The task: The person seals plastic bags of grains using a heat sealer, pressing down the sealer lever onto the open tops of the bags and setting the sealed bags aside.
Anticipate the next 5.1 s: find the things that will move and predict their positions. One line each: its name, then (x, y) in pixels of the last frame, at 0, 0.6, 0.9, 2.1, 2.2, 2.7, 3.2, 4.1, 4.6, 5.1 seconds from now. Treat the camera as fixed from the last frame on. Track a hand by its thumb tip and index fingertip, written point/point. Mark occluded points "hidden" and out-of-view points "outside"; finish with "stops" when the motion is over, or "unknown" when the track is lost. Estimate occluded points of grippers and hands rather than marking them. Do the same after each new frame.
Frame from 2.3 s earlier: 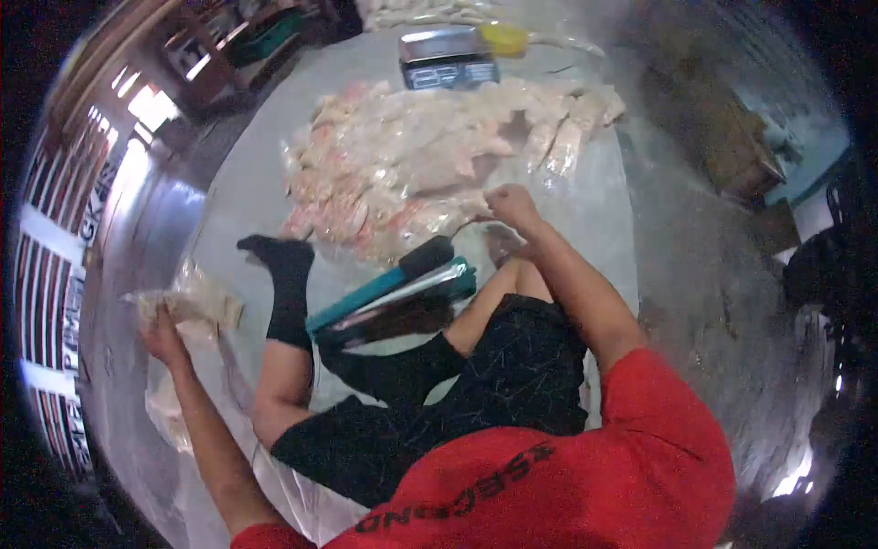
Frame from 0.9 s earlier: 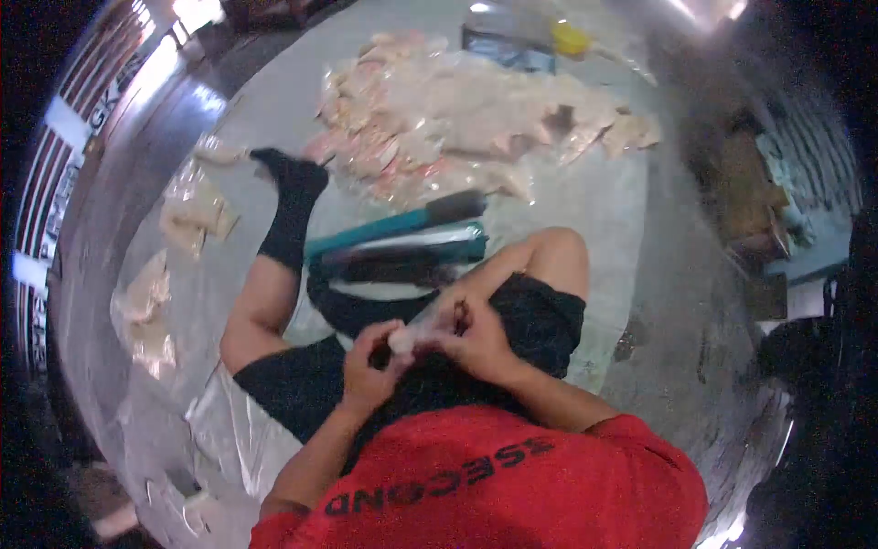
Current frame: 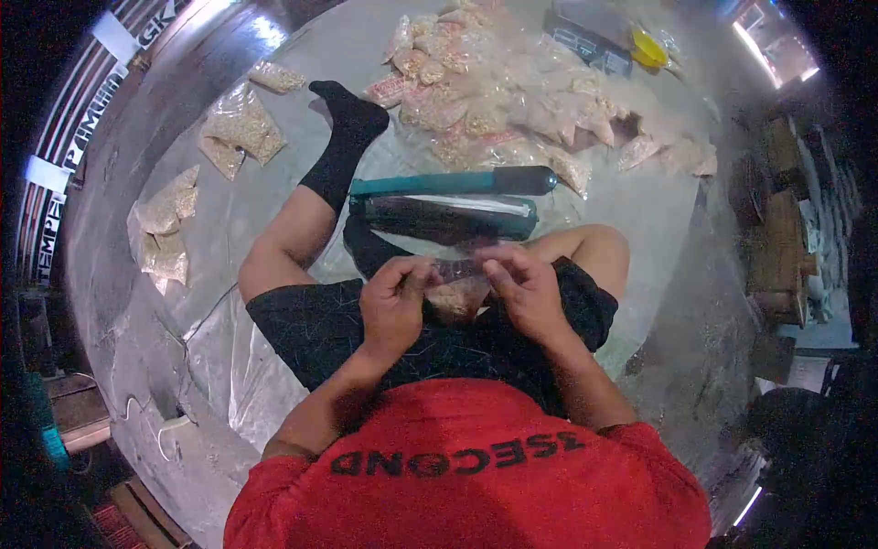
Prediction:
clear bag of grains: (457, 291) (461, 289) (463, 287) (460, 281) (461, 281) (463, 288) (472, 289) (476, 294) (470, 290) (476, 281)
left hand: (427, 264)/(431, 261) (433, 249)/(438, 246) (438, 247)/(436, 244) (440, 209)/(447, 215) (441, 207)/(449, 213) (443, 214)/(448, 216) (440, 209)/(447, 216) (441, 212)/(448, 217) (442, 207)/(447, 216) (445, 211)/(453, 220)
right hand: (484, 266)/(484, 259) (493, 257)/(492, 250) (502, 239)/(497, 237) (515, 206)/(522, 204) (551, 200)/(560, 199) (508, 194)/(512, 179) (482, 215)/(507, 179) (480, 226)/(508, 178) (482, 221)/(506, 170) (482, 287)/(509, 256)

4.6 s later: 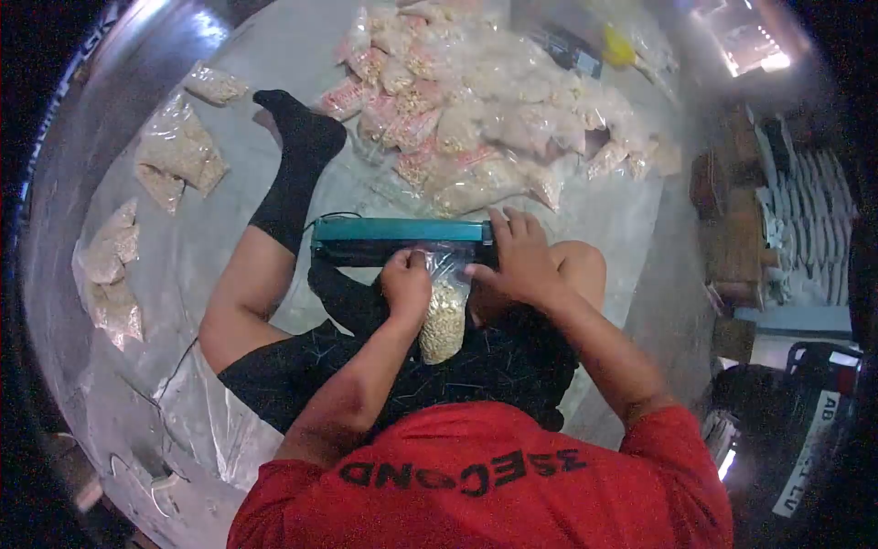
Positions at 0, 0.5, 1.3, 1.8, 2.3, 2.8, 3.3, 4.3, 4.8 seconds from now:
clear bag of grains: (443, 313) (447, 300) (420, 337) (162, 110) (186, 99) stops
clear bag of grains: hidden hidden hidden hidden (658, 164) (642, 174) (672, 278) (472, 425) (448, 372)
left hand: (420, 246)/(424, 254) (423, 250)/(431, 258) (319, 343)/(368, 327) (153, 145)/(132, 136) (293, 284)/(258, 260) (363, 302)/(330, 271) (596, 354)/(597, 308) (419, 377)/(418, 365) (407, 320)/(408, 309)
right hand: (470, 268)/(494, 208) (473, 335)/(496, 296) (418, 438)/(409, 431) (465, 382)/(465, 352) (628, 195)/(633, 203) (614, 198)/(608, 204) (697, 233)/(686, 222) (488, 381)/(481, 373) (470, 306)/(468, 290)

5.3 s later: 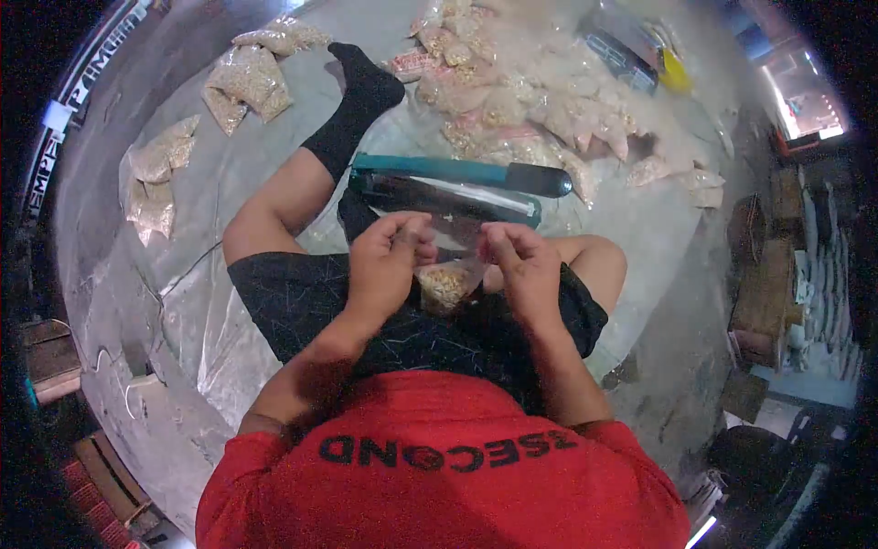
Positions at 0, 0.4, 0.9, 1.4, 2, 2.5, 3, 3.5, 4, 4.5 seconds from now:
teal heat sealer: (450, 188) (450, 188) (450, 188) (450, 188) (442, 191) (438, 197) (435, 200) (436, 198) (442, 194) (451, 195)
clear bag of grains: (447, 274) (455, 274) (451, 268) (452, 267) (454, 268) (456, 267) (459, 258) (458, 256) (459, 274) (462, 269)
left hand: (421, 223)/(426, 222) (439, 224)/(442, 226) (447, 198)/(453, 201) (446, 200)/(452, 199) (449, 203)/(453, 204) (435, 210)/(440, 215) (449, 210)/(457, 219) (450, 199)/(458, 213) (454, 205)/(459, 213) (464, 218)/(473, 224)
right hand: (491, 234)/(483, 234) (507, 218)/(500, 218) (491, 210)/(491, 211) (545, 215)/(555, 216) (527, 198)/(533, 185) (520, 201)/(523, 191) (524, 197)/(523, 188) (518, 196)/(520, 189) (524, 201)/(528, 194) (476, 286)/(508, 258)

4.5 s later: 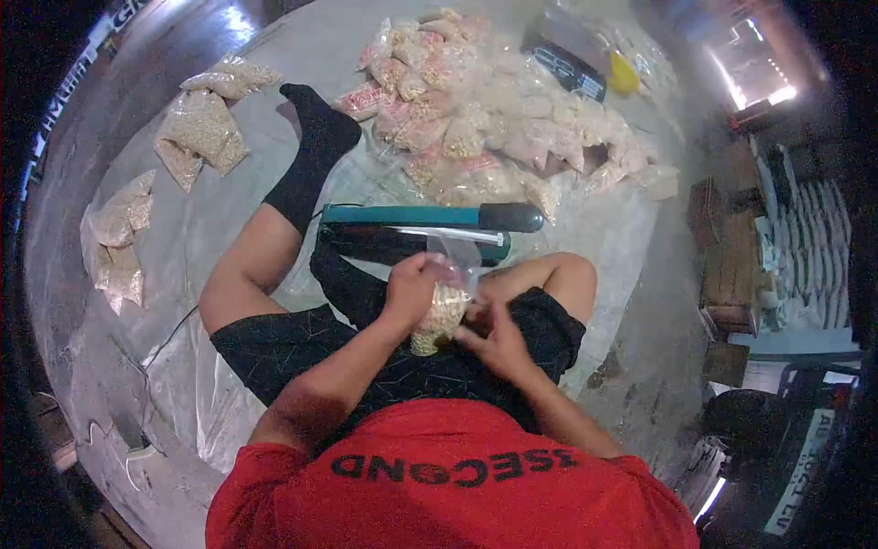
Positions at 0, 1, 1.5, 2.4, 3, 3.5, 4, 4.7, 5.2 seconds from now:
clear bag of grains: (442, 305) (396, 295) (152, 107) (210, 108) stops
clear bag of grains: hidden hidden hidden (662, 174) (638, 200) (594, 232) stops
clear bag of grains: hidden hidden hidden (674, 186) (659, 213) (640, 259) (646, 256) (436, 418) (444, 413)
left hand: (442, 263)/(451, 267) (331, 279)/(333, 265) (162, 102)/(139, 113) (291, 238)/(250, 213) (306, 239)/(264, 209) (286, 284)/(265, 265) (426, 322)/(416, 293) (436, 351)/(426, 330) (421, 344)/(416, 334)
right hand: (463, 327)/(488, 294) (456, 372)/(453, 367) (534, 310)/(552, 294) (642, 183)/(663, 188) (619, 234)/(616, 228) (589, 293)/(603, 276) (659, 249)/(672, 245) (466, 334)/(468, 323) (480, 325)/(481, 322)

